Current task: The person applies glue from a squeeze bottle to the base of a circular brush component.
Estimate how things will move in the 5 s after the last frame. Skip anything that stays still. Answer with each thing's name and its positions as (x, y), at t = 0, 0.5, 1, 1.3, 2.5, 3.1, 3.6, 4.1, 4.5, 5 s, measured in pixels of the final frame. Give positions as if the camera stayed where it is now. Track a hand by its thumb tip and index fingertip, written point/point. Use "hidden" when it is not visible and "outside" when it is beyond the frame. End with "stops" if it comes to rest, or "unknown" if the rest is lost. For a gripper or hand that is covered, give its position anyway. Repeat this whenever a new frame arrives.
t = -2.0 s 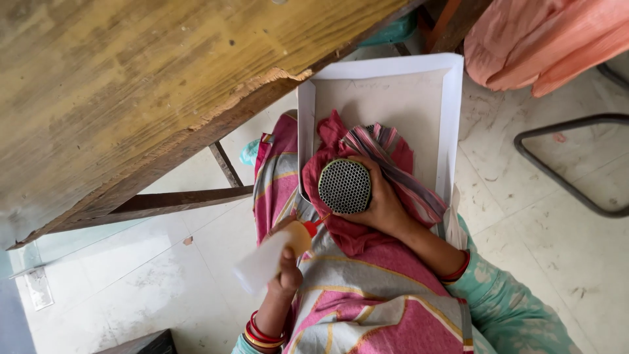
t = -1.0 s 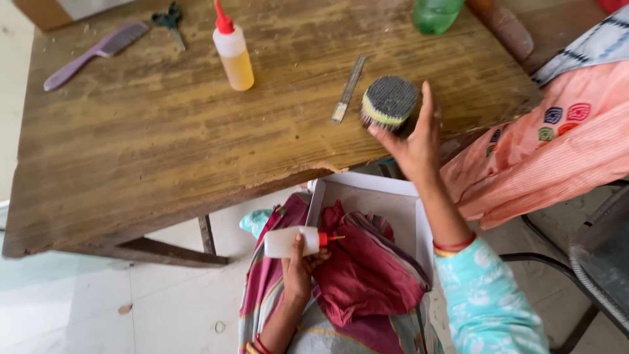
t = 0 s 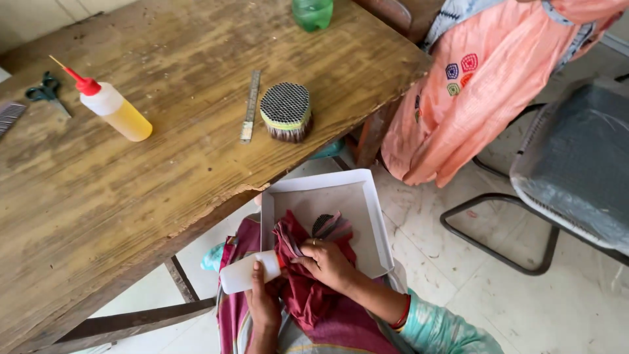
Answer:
translucent squeeze glue bottle with red nozzle: (252, 271) (258, 279) (252, 282) (257, 283) (260, 342) (282, 345) (285, 344) (287, 347) stops
round honeycomb brush bundle with green band: (286, 111) (286, 111) (286, 111) (287, 117) (307, 297) stops
maroon rag with striped border: (309, 275) (312, 283) (325, 267) stops
left hand: (256, 267)/(266, 261) (261, 274)/(271, 268) (254, 278)/(268, 271) (257, 277)/(270, 270) (273, 327)/(261, 302) (297, 319)/(286, 311) (298, 320)/(288, 310) (299, 323)/(288, 313) (299, 326)/(288, 316) (299, 327)/(288, 318)
right hand: (295, 261)/(301, 257) (304, 267)/(322, 272) (307, 169)/(344, 107) (268, 144)/(310, 82) (302, 325)/(307, 269) (304, 318)/(307, 272) stops

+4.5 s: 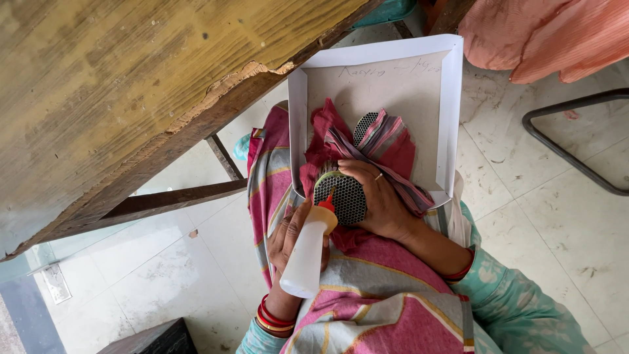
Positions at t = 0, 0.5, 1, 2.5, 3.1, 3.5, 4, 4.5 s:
left hand: (326, 229)/(315, 216) (326, 230)/(315, 218) (328, 231)/(315, 218) (329, 233)/(311, 213) (331, 235)/(311, 216) (329, 232)/(312, 217) (331, 239)/(321, 229) (330, 243)/(312, 224)

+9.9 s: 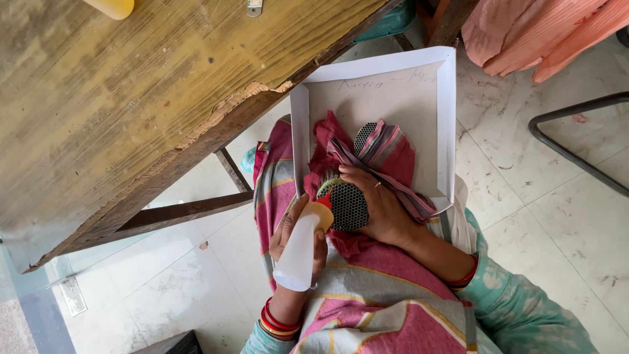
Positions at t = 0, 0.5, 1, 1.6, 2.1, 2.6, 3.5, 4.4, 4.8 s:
translucent squeeze glue bottle with red nozzle: (304, 244) (310, 245) (311, 245) (309, 248) (311, 250) (310, 251) (311, 255) stops
left hand: (320, 224)/(304, 197) (328, 221)/(316, 204) (325, 223)/(313, 204) (324, 228)/(315, 209) (322, 227)/(315, 215) (323, 228)/(314, 219) (324, 235)/(316, 222) (324, 238)/(315, 226) (323, 238)/(314, 229)

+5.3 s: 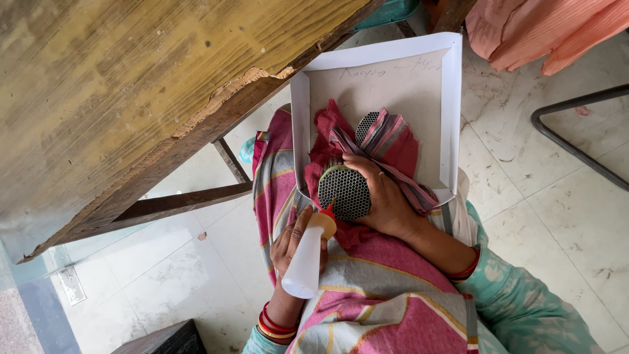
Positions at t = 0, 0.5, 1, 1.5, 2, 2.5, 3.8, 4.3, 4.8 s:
translucent squeeze glue bottle with red nozzle: (309, 254) (309, 257) (311, 260) (309, 262) (306, 266) (307, 270) (310, 239) (315, 240) (308, 249)
left hand: (322, 232)/(312, 223) (324, 236)/(313, 224) (326, 237)/(310, 218) (327, 242)/(310, 221) (324, 244)/(308, 223) (326, 248)/(308, 225) (328, 219)/(312, 196) (331, 219)/(320, 206) (326, 228)/(318, 214)

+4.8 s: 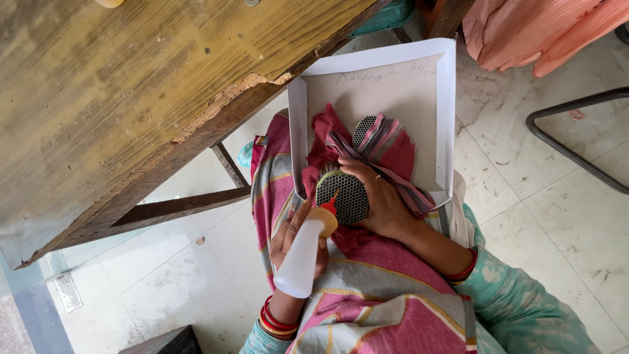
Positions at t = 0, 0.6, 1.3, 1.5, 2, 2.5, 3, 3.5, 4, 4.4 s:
translucent squeeze glue bottle with red nozzle: (306, 250) (285, 253) (316, 250) (318, 249) (318, 252) stops
left hand: (324, 229)/(316, 215) (299, 240)/(294, 215) (333, 230)/(321, 216) (333, 229)/(320, 216) (335, 231)/(315, 208) (335, 233)/(317, 212) (335, 234)/(317, 214) stops

